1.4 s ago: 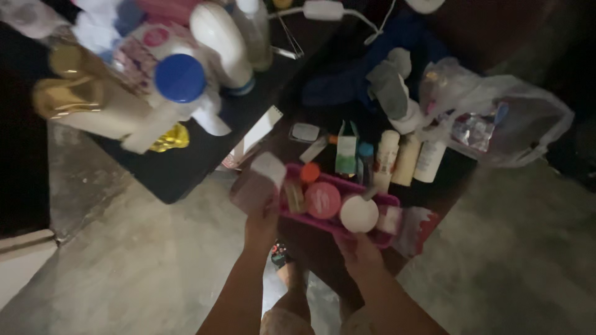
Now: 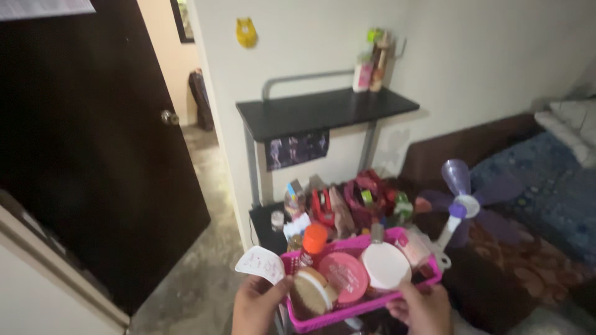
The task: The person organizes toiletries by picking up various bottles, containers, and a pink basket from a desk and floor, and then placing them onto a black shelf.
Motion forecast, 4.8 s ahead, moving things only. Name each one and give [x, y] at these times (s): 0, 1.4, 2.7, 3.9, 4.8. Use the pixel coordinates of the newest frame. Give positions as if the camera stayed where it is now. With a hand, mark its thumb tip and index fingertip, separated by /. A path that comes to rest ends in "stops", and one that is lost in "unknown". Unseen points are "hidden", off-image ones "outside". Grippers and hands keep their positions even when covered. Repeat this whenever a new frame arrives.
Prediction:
pink plastic basket of toiletries: [359, 279] [290, 103] [295, 99] hidden [284, 97]
cream tube with gold cap: hidden hidden hidden [315, 280] [312, 254]
left hand: [287, 281]/[285, 271] [243, 91]/[241, 93] [247, 85]/[248, 84] [306, 240]/[307, 223] [299, 213]/[298, 205]
right hand: [402, 283]/[400, 284] [318, 93]/[319, 94] [320, 88]/[320, 88] [313, 231]/[314, 221] [303, 209]/[306, 195]

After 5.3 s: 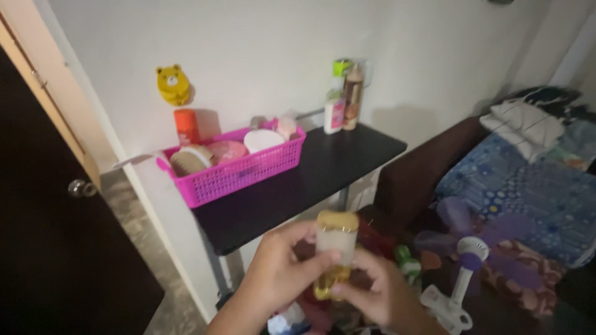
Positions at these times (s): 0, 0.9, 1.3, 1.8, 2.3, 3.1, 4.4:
cream tube with gold cap: [334, 253] [371, 120] [364, 109] [360, 108] [357, 102] [359, 101] hidden
left hand: [333, 257]/[333, 234] [352, 147]/[337, 128] [345, 125]/[337, 122] [347, 127]/[331, 120] [348, 121]/[330, 120] [350, 123]/[331, 114] [368, 202]/[360, 186]
right hand: [339, 292]/[331, 261] [360, 146]/[377, 138] [354, 136]/[366, 127] [350, 134]/[362, 122] [350, 135]/[364, 122] [357, 120]/[359, 106] [388, 177]/[394, 170]

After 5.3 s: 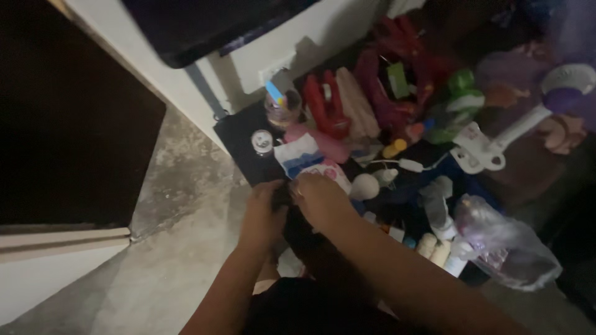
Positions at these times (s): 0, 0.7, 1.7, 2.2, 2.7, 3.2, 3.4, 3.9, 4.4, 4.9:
square glass perfume bottle: [292, 192] [299, 107] outside outside outside outside hidden hidden hidden hidden
left hand: [284, 207]/[280, 180] [301, 134]/[299, 100] outside outside outside outside outside [344, 168]/[351, 149] [395, 220]/[407, 197] [422, 289]/[437, 275]
right hand: [293, 198]/[299, 189] [332, 90]/[322, 31] outside outside outside outside outside [406, 165]/[405, 146] [420, 217]/[427, 202] [425, 299]/[430, 284]

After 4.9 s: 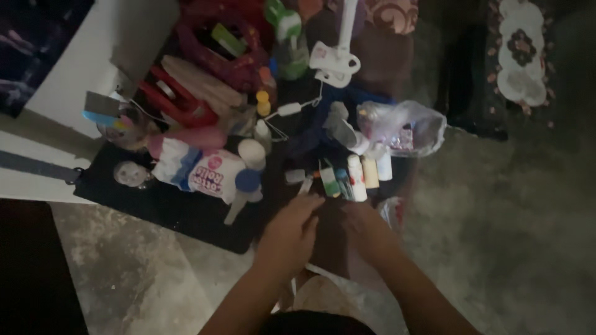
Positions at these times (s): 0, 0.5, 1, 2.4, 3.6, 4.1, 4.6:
white cylindrical bottle with blue print: [384, 166] [384, 166] [376, 172] [337, 191] [114, 26] outside outside
beige pump bottle: [370, 171] [370, 171] [370, 171] [357, 186] outside outside outside
left hand: [314, 219]/[319, 200] [342, 244]/[348, 228] [358, 206]/[361, 196] [344, 197]/[330, 195] [157, 47]/outside outside outside
right hand: [347, 221]/[344, 207] [382, 225]/[386, 218] [371, 188]/[381, 175] [350, 189]/[357, 182] [205, 45]/outside outside outside

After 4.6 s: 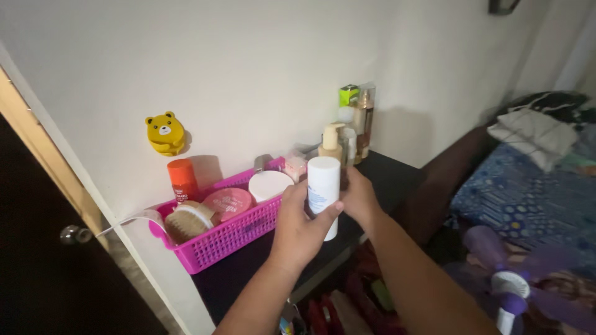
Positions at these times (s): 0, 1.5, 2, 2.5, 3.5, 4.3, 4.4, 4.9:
white cylindrical bottle with blue print: [323, 195] [314, 187] [324, 173] [311, 155] [305, 142] stops
beige pump bottle: [331, 147] [320, 135] stops
left hand: [339, 208]/[323, 184] [329, 194]/[307, 171] [357, 251]/[349, 222] [347, 269]/[347, 250] [320, 255]/[317, 241] outside outside outside
right hand: [325, 190]/[337, 168] [328, 228]/[318, 193] [326, 198]/[332, 177] [308, 181]/[321, 167] [316, 185]/[324, 174] outside outside outside

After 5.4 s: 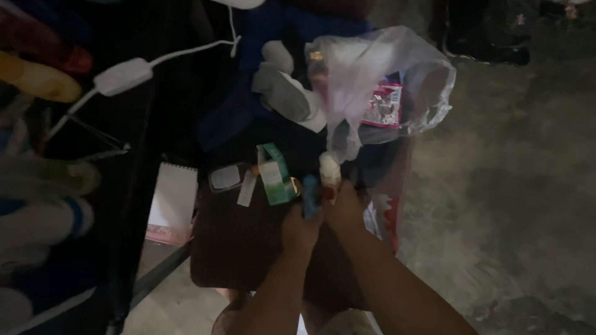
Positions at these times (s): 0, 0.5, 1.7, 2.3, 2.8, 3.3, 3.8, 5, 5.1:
white bottle with red rose label: [330, 179] [344, 236] hidden hidden hidden hidden hidden hidden hidden
small blue bottle: [310, 196] [287, 284] hidden hidden hidden hidden hidden hidden hidden
left hand: [319, 213]/[307, 212] [313, 301]/[297, 259] unknown
right hand: [322, 195]/[342, 180] [336, 257]/[356, 202] unknown

